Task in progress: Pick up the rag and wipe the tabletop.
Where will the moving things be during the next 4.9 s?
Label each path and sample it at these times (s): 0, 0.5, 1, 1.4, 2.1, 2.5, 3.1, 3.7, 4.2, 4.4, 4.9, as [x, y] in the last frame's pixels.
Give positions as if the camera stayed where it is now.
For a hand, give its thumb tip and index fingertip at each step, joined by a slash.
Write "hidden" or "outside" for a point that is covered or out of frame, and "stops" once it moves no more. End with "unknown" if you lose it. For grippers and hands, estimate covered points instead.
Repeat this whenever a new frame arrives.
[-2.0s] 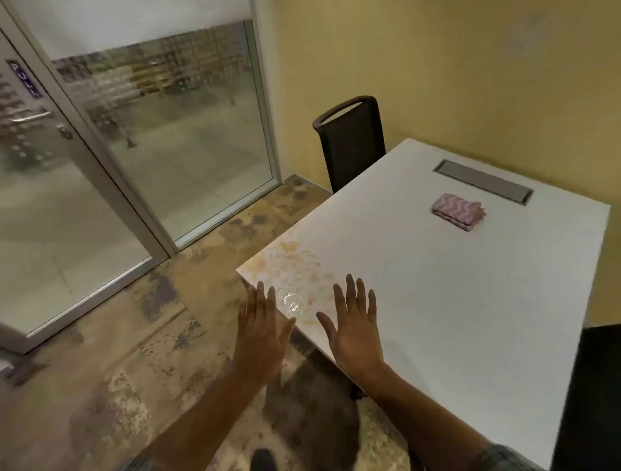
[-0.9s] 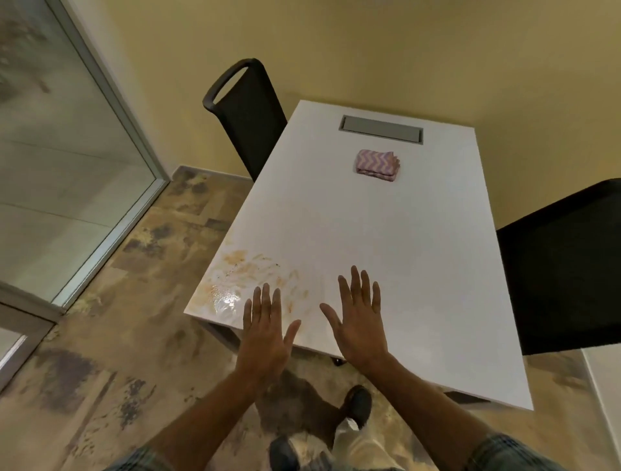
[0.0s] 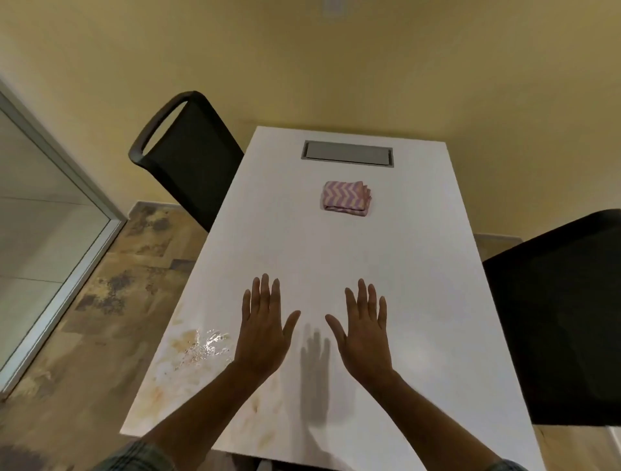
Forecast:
pink zigzag rag: [345, 198] [345, 198] [345, 198] [345, 198] [345, 198] [346, 196] [341, 201] [316, 230] [288, 276] [284, 299] [303, 363]
left hand: [296, 310]/[275, 281] [298, 261]/[284, 233] [323, 222]/[309, 204] [331, 209]/[320, 194] [338, 198]/[325, 192] [335, 197]/[327, 193] [336, 198]/[330, 201] [316, 227]/[312, 225] [285, 265]/[283, 266] [279, 291]/[279, 285] [296, 360]/[295, 349]
right hand: [331, 315]/[350, 288] [321, 259]/[343, 239] [338, 222]/[355, 206] [343, 205]/[357, 190] [340, 201]/[352, 185] [341, 202]/[353, 187] [335, 211]/[345, 199] [326, 228]/[326, 220] [302, 280]/[294, 264] [301, 306]/[291, 289] [321, 384]/[307, 355]

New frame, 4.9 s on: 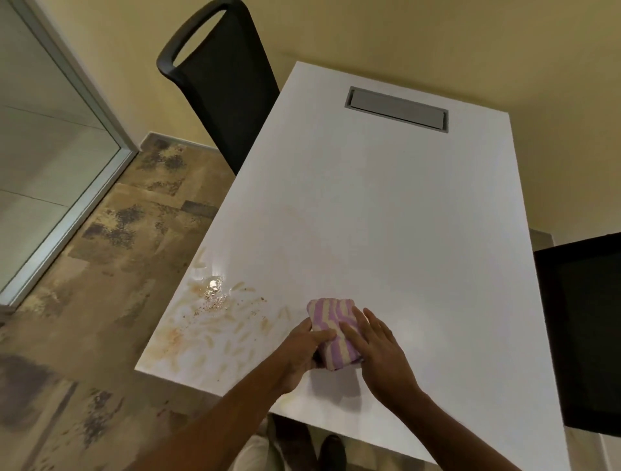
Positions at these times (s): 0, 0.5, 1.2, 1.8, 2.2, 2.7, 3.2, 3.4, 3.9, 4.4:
pink zigzag rag: [336, 331] [344, 392] [341, 399] [317, 396] [277, 391] [223, 381] [188, 368] [180, 362] [175, 345] [186, 307]
left hand: [334, 329]/[331, 316] [330, 411]/[320, 395] [202, 427]/[184, 405] [178, 416]/[144, 389] [179, 411]/[151, 383] [159, 408]/[137, 381] [135, 397]/[119, 370] [131, 390]/[113, 365] [126, 375]/[110, 349] [139, 359]/[125, 334]
right hand: [355, 357]/[345, 324] [344, 421]/[337, 393] [309, 438]/[322, 380] [287, 428]/[297, 377] [244, 429]/[254, 375] [185, 428]/[199, 366] [162, 407]/[160, 356] [153, 398]/[153, 349] [144, 367]/[150, 329] [146, 328]/[164, 285]

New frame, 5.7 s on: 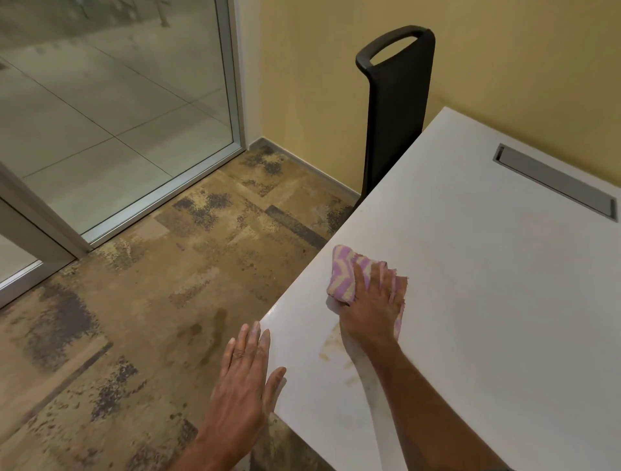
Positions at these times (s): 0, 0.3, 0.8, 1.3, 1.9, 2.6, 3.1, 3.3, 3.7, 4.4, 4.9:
pink zigzag rag: [367, 288] [389, 309] [433, 367] [432, 443] [365, 429] [340, 369] [350, 335] [375, 335] [436, 383] outside [398, 460]
left hand: [280, 370]/[265, 325] [290, 382]/[274, 335] [297, 397]/[279, 350] [301, 406]/[282, 358] [290, 393]/[273, 348] [283, 370]/[270, 332] [295, 365]/[280, 326] [297, 368]/[281, 327] [314, 387]/[297, 342] [344, 393]/[327, 348] [338, 389]/[322, 346]
right hand: [333, 293]/[360, 262] [354, 319]/[381, 288] [395, 383]/[421, 340] [381, 467]/[409, 404] [313, 441]/[337, 388] [289, 360]/[316, 325] [313, 320]/[336, 291] [343, 320]/[361, 294] [409, 368]/[423, 345] outside/[455, 443] [339, 468]/[370, 407]

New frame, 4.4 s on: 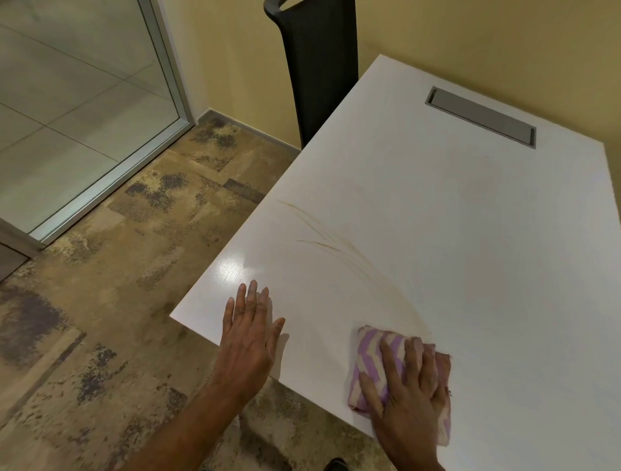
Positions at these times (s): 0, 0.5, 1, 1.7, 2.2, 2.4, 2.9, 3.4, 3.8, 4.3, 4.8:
pink zigzag rag: [401, 382] [329, 364] [340, 312] [430, 371] [380, 413] [354, 394] [292, 351] [266, 307] [266, 257] [286, 216] [332, 226]
left hand: [278, 319]/[263, 286] [272, 316]/[259, 286] [294, 326]/[279, 291] [319, 348]/[301, 309] [314, 348]/[296, 308] [302, 347]/[281, 309] [235, 327]/[218, 298] [223, 282]/[214, 258] [230, 248]/[222, 226] [248, 232]/[242, 213] [274, 236]/[265, 214]
right hand: [366, 372]/[381, 346] [279, 378]/[305, 328] [307, 304]/[322, 275] [398, 360]/[414, 335] [335, 414]/[352, 368] [309, 408]/[319, 362] [244, 367]/[256, 324] [224, 312]/[239, 275] [234, 252]/[248, 224] [257, 200]/[275, 188] [312, 207]/[327, 203]

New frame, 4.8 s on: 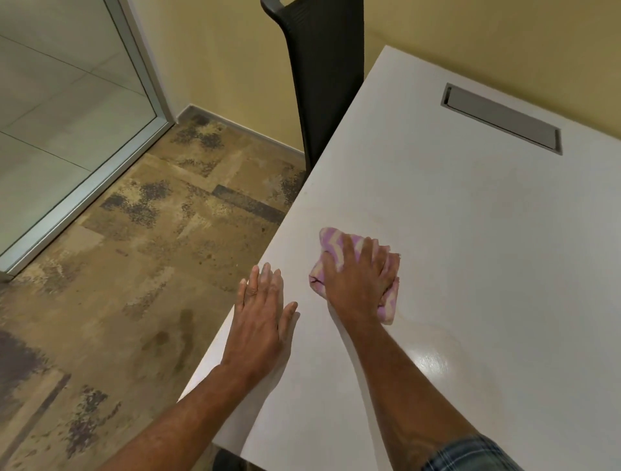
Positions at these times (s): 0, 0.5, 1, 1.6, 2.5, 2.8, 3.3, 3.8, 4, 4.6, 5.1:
pink zigzag rag: [356, 274] [449, 338] [496, 432] outside [348, 341] [337, 302] [348, 263] [412, 278] [444, 302] [510, 409] outside
left hand: [291, 300]/[277, 268] [338, 339]/[321, 299] [385, 394]/[362, 344] [390, 423]/[354, 352] [311, 331]/[297, 294] [308, 308]/[291, 272] [316, 291]/[301, 259] [350, 308]/[335, 272] [369, 323]/[353, 286] [425, 398]/[397, 344] [439, 448]/[411, 387]
right hand: [332, 253]/[347, 243] [420, 314]/[442, 298] [463, 406]/[485, 378] outside/[392, 428] [305, 339]/[320, 301] [293, 306]/[314, 264] [315, 245]/[332, 225] [388, 257]/[401, 246] [418, 280]/[432, 269] [479, 381]/[496, 362] outside/[490, 437]

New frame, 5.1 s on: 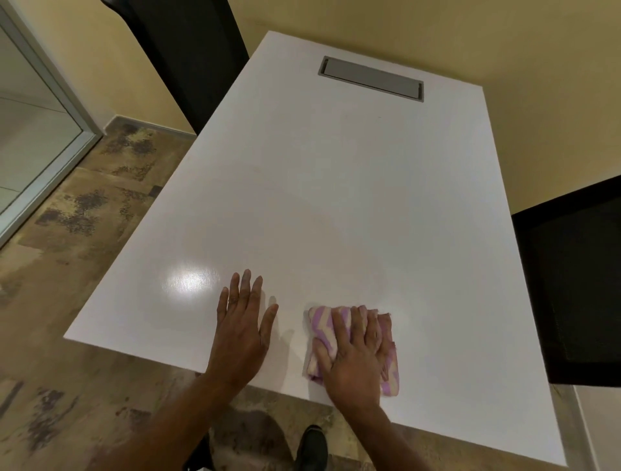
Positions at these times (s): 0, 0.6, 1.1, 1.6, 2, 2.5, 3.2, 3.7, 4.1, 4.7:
pink zigzag rag: [352, 350] [316, 367] [267, 336] [335, 353] [340, 365] [338, 365] [341, 365] [340, 367] [310, 391] [272, 406]
left hand: [272, 308]/[258, 276] [249, 350]/[230, 313] [200, 361]/[188, 324] [191, 371]/[185, 331] [203, 379]/[201, 334] [235, 345]/[228, 306] [226, 365]/[222, 325] [179, 387]/[165, 350] [162, 381]/[143, 350] [124, 358]/[78, 348]
right hand: [321, 337]/[339, 310] [273, 371]/[283, 332] [226, 329]/[242, 302] [294, 356]/[315, 324] [313, 345]/[335, 323] [310, 344]/[329, 326] [308, 341]/[323, 334] [307, 346]/[323, 339] [280, 374]/[298, 357] [254, 391]/[270, 382]

